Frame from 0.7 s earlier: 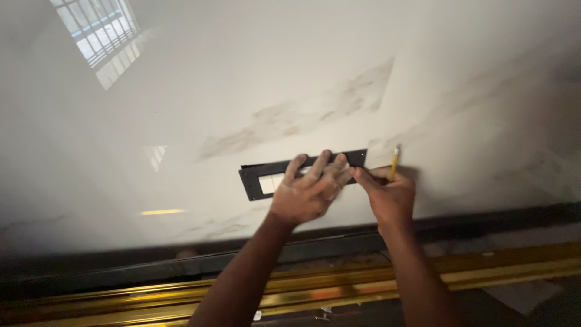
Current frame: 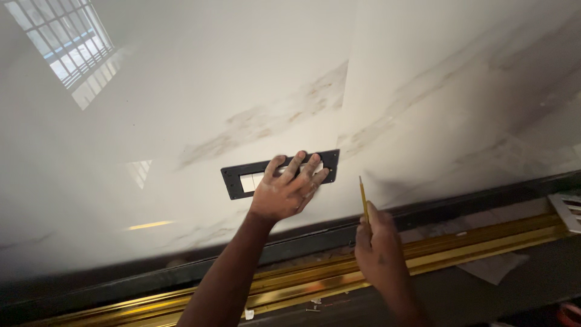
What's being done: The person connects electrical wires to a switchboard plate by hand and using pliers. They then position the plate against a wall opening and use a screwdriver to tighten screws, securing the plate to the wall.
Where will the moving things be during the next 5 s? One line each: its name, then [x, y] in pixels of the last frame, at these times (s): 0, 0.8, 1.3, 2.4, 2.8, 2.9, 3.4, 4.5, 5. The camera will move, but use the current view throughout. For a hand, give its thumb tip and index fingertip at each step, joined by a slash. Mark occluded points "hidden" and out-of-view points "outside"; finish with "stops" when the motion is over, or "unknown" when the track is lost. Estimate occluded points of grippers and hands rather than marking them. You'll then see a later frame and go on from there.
yellow screwdriver: [365, 203] [353, 202] [359, 201] [351, 199] [348, 200] [348, 199] [344, 201] [330, 261] [296, 303]
left hand: [316, 184]/[325, 170] [315, 184]/[323, 168] [315, 183]/[323, 169] [314, 184]/[322, 168] [311, 184]/[314, 149] [310, 180]/[316, 150] [308, 181]/[315, 150] [253, 192]/[219, 170] [229, 180]/[221, 189]
right hand: [359, 222]/[367, 201] [352, 212]/[359, 203] [359, 206]/[365, 201] [348, 200]/[361, 206] [345, 204]/[354, 215] [348, 201]/[355, 220] [344, 204]/[348, 211] [329, 285]/[331, 280] [302, 317]/[308, 308]

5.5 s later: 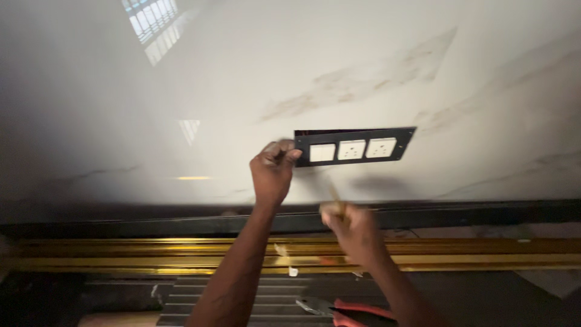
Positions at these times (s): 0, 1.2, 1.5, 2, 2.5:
black switchboard plate with white sockets: [352, 147] [352, 145] [349, 144] [344, 139] [341, 140]
yellow screwdriver: [337, 202] [330, 162] [340, 152] [344, 185] [327, 180]
left hand: [299, 151]/[296, 148] [302, 164]/[304, 149] [302, 153]/[303, 146] [300, 147]/[295, 143] [298, 148]/[295, 142]
right hand: [326, 215]/[326, 214] [308, 155]/[314, 154] [312, 163]/[318, 164] [322, 201]/[331, 204] [326, 188]/[337, 178]

